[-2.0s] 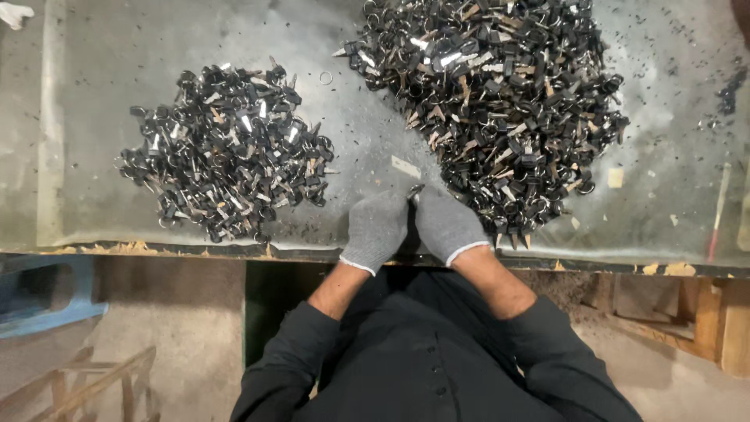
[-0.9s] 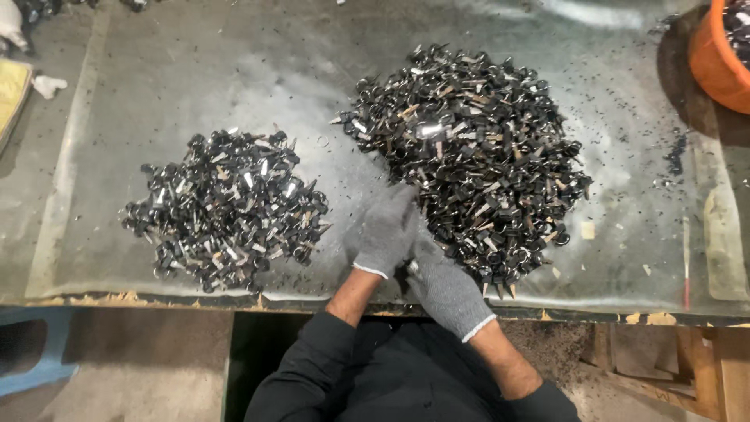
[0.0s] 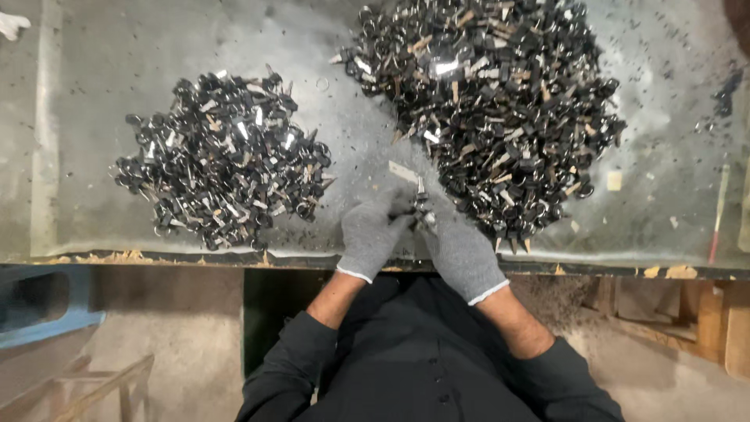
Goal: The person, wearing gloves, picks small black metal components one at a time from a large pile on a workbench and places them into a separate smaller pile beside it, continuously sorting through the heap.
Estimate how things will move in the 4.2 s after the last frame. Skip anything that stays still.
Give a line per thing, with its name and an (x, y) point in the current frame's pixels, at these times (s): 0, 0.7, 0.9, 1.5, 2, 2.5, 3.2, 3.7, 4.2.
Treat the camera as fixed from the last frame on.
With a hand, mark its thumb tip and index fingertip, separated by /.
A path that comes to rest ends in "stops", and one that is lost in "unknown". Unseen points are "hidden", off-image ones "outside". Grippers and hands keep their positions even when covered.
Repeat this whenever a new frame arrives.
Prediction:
small metal cutting tool: (429, 219) (423, 216) (415, 214) (415, 218) (415, 221) (419, 213) stops
black-headed keys on a ring: (420, 199) (411, 199) (412, 200) (412, 198) (411, 196) (413, 197) (414, 196) (406, 194) (404, 198)
left hand: (409, 219)/(402, 186) (404, 218)/(401, 209) (403, 217)/(400, 210) (401, 218)/(403, 195) (399, 217)/(395, 192) (391, 220)/(399, 206) (399, 217)/(399, 207) stops
right hand: (422, 232)/(433, 200) (420, 229)/(424, 202) (433, 223)/(433, 193) (427, 216)/(434, 208) (418, 228)/(426, 198) (420, 227)/(426, 209) (418, 223)/(425, 204) (418, 214)/(426, 192) (408, 222)/(404, 186)

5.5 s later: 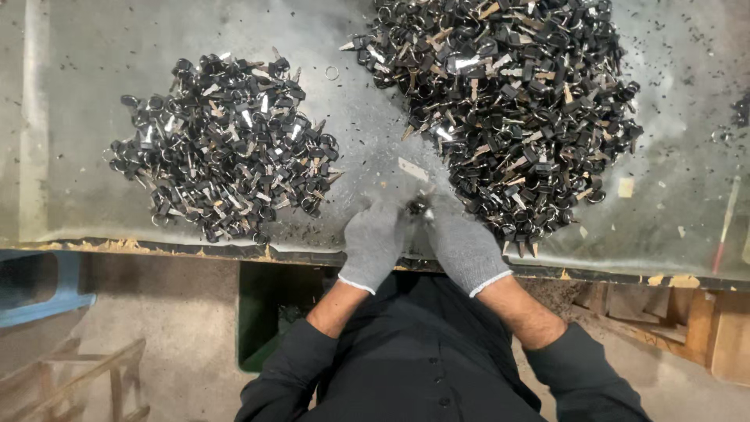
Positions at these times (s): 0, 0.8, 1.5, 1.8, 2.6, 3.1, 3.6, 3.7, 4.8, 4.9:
small metal cutting tool: (428, 215) (430, 214) (435, 221) (420, 231) (412, 234) (431, 212) (438, 204) (435, 221) (428, 192) (426, 207)
black-headed keys on a ring: (417, 206) (413, 199) (412, 203) (409, 200) (415, 204) (420, 196) (428, 195) (419, 194) (416, 191) (415, 203)
left hand: (400, 215)/(398, 201) (402, 218)/(403, 207) (406, 217)/(400, 210) (404, 193)/(400, 174) (404, 200)/(405, 191) (415, 205)/(421, 190) (424, 208)/(427, 194) (411, 206)/(414, 186) (403, 211)/(401, 197) (400, 215)/(401, 205)
right hand: (432, 227)/(435, 193) (433, 223)/(436, 205) (428, 225)/(426, 187) (424, 244)/(430, 226) (413, 250)/(424, 233) (434, 226)/(441, 214) (440, 217)/(449, 213) (433, 225)/(441, 206) (425, 207)/(439, 196) (428, 217)/(437, 187)

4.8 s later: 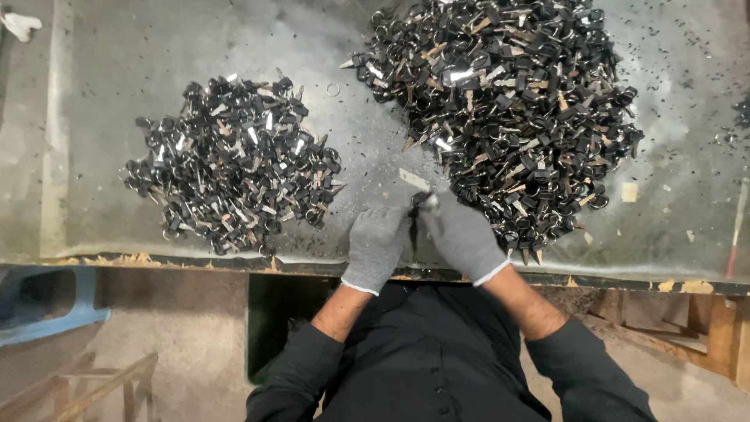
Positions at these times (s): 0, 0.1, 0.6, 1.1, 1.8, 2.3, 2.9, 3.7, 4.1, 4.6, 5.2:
small metal cutting tool: (430, 202) (428, 216) (424, 230) (426, 221) (425, 219) (431, 232) (432, 219) hidden hidden hidden hidden
black-headed keys on a ring: (418, 200) (418, 213) (418, 212) (423, 216) (426, 211) hidden hidden hidden hidden hidden hidden
black-headed keys on a ring: hidden hidden hidden hidden hidden hidden (420, 205) (418, 204) (421, 207) (417, 211) (412, 221)
left hand: (405, 221)/(403, 207) (403, 225)/(403, 215) (410, 235)/(409, 226) (410, 232)/(408, 230) (412, 229)/(411, 222) (422, 149)/(422, 142) (411, 223)/(414, 208) (410, 220)/(415, 194) (405, 228)/(417, 209) (405, 231)/(416, 209) (407, 233)/(401, 228)
right hand: (428, 217)/(441, 205) (430, 226)/(439, 196) (417, 246)/(420, 230) (437, 228)/(447, 218) (432, 232)/(435, 223) (432, 241)/(439, 212) (424, 229)/(432, 200) (438, 224)/(442, 194) (430, 239)/(431, 214) (420, 241)/(423, 230) (433, 248)/(433, 243)

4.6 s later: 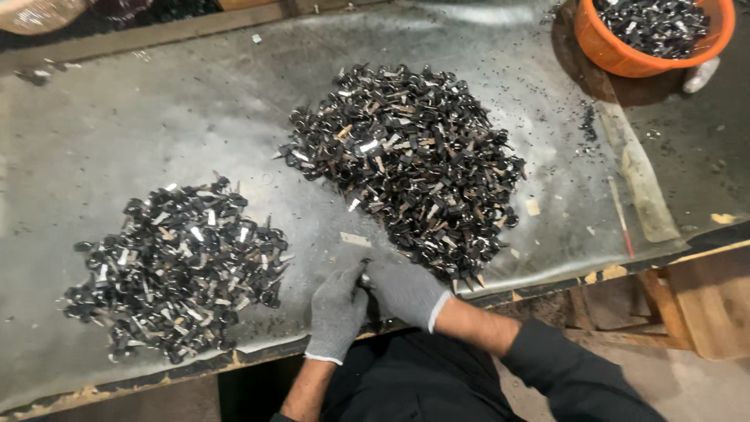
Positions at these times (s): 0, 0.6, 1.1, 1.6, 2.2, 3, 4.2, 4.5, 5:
left hand: (357, 289)/(362, 265) (361, 290)/(354, 287) (360, 287)/(356, 291) (358, 289)/(352, 290) (362, 287)/(355, 290) (362, 287)/(359, 276) stops
right hand: (373, 294)/(375, 283) (389, 298)/(388, 293) (387, 274)/(382, 249) (377, 291)/(381, 276) (376, 291)/(375, 259) (378, 292)/(373, 255) (383, 279)/(382, 268) (382, 282)/(383, 265) (377, 293)/(376, 281)

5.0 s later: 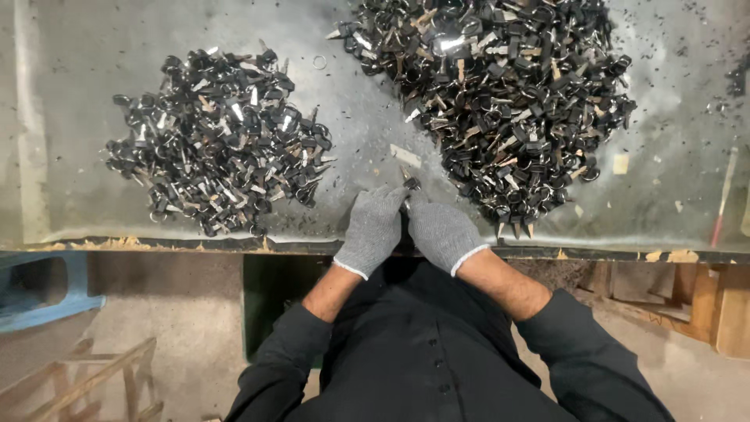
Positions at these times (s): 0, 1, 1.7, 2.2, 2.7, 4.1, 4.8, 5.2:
small metal cutting tool: (408, 202) (425, 194) (409, 205) (419, 195) (418, 205) (427, 206) (421, 199) hidden
left hand: (394, 211)/(406, 192) (397, 211)/(398, 192) (395, 212)/(406, 190) (399, 210)/(406, 195) (380, 154)/(371, 141) (410, 206)/(408, 193) (404, 203)/(405, 195) (400, 202)/(406, 191)
right hand: (416, 215)/(417, 202) (421, 208)/(434, 184) (423, 214)/(428, 209) (427, 209)/(434, 195) (418, 211)/(424, 181) (424, 220)/(435, 196) (436, 209)/(439, 188) (433, 200)/(434, 190)

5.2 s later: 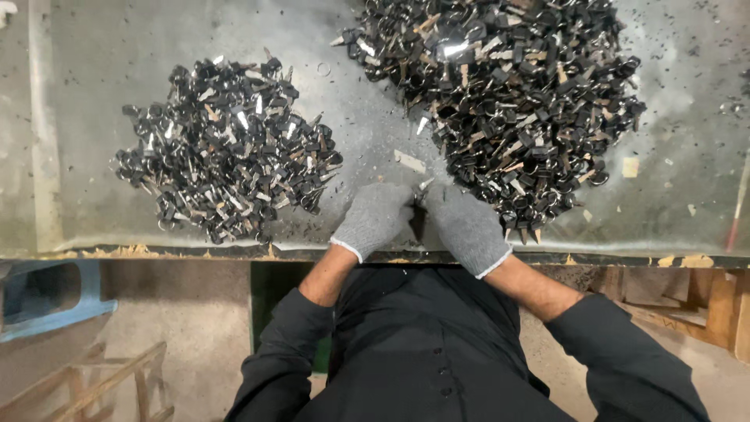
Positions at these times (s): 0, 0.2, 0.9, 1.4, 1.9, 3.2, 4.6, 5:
small metal cutting tool: hidden hidden hidden hidden hidden (424, 200) (428, 204) (438, 207)
left hand: (405, 207)/(411, 196) (409, 210)/(404, 200) (410, 212)/(409, 205) (416, 209)/(412, 199) (411, 207)/(415, 198) (411, 208)/(412, 196) (408, 218)/(404, 217) (411, 211)/(396, 213)
right hand: (438, 204)/(439, 194) (438, 205)/(436, 192) (443, 214)/(444, 203) (443, 214)/(445, 208) (444, 208)/(447, 203) (437, 208)/(444, 204) (420, 216)/(419, 194) (429, 216)/(444, 186)

